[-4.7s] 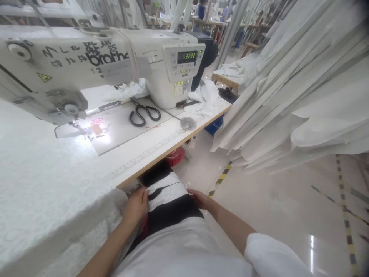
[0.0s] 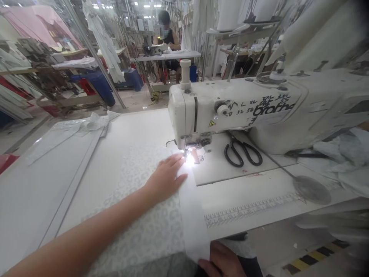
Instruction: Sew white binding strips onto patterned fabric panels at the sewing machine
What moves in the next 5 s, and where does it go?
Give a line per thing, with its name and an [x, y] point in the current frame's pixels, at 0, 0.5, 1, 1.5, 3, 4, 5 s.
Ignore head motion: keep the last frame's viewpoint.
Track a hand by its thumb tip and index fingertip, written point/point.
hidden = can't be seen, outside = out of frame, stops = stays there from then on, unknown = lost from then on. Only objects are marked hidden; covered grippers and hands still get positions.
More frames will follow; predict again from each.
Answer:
leopard-patterned fabric panel: [135, 189] [144, 203] [139, 207] [128, 222] [135, 194] [141, 221] [127, 207]
white binding strip: [193, 209] [198, 217] [198, 220] [194, 229] [189, 194] [198, 221] [192, 210]
left hand: [185, 173]/[187, 160] [190, 204]/[190, 183] [189, 206]/[190, 185] [189, 227]/[190, 197] [192, 264]/[210, 248] outside [187, 225]/[191, 200]
right hand: [204, 261]/[194, 259] outside outside outside [225, 258]/[213, 250] outside outside

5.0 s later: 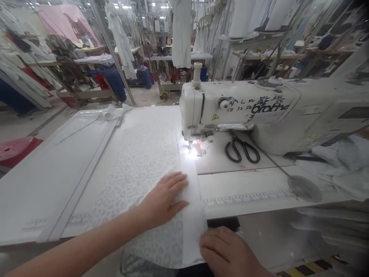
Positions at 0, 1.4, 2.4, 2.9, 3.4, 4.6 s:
leopard-patterned fabric panel: [138, 181] [146, 139] [150, 140] [134, 186] [140, 190] [141, 187]
white binding strip: [191, 191] [179, 131] [177, 129] [153, 155] [149, 158] [148, 158]
left hand: [186, 203]/[191, 184] [183, 161]/[189, 155] [156, 133]/[152, 128] [177, 174]/[172, 178] [186, 172]/[191, 157] [187, 173]/[192, 156]
right hand: [209, 250]/[200, 258] [194, 158]/[189, 159] [202, 154]/[200, 153] [191, 172]/[190, 158] [196, 162]/[192, 156] [197, 164]/[191, 156]

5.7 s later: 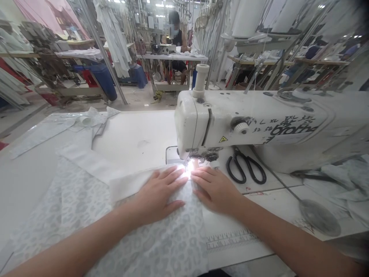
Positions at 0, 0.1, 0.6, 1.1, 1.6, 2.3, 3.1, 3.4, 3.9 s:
leopard-patterned fabric panel: [121, 229] [121, 230] [123, 238] [124, 228] [123, 223] [125, 223] outside outside outside
white binding strip: [133, 185] [133, 185] [134, 182] [134, 175] [135, 171] [135, 172] outside outside outside
black scissors: [243, 165] [243, 165] [243, 165] [243, 165] [243, 165] [240, 164] outside outside outside
left hand: [184, 202]/[190, 179] [183, 202]/[190, 179] [183, 201]/[189, 180] [181, 191]/[189, 172] [181, 186]/[187, 168] [178, 154]/[179, 150] outside outside outside
right hand: [196, 190]/[190, 180] [197, 190]/[190, 179] [196, 195]/[190, 181] [195, 188]/[191, 171] [200, 181]/[198, 174] [242, 173]/[248, 171] outside outside outside

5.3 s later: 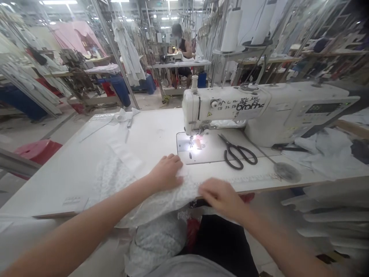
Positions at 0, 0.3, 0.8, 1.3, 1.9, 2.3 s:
leopard-patterned fabric panel: [135, 189] [127, 183] [125, 193] [125, 196] [126, 210] [159, 265]
white binding strip: [170, 183] [179, 173] [188, 235] [177, 208] [176, 255] hidden
left hand: [182, 176]/[183, 172] [178, 171]/[186, 167] [201, 228]/[198, 223] [180, 203]/[183, 199] [185, 238]/[190, 241] unknown
right hand: [206, 187]/[204, 192] [194, 214]/[181, 203] [201, 225]/[207, 218] [191, 206]/[193, 223] [197, 240]/[185, 241] [212, 250]/[210, 257]

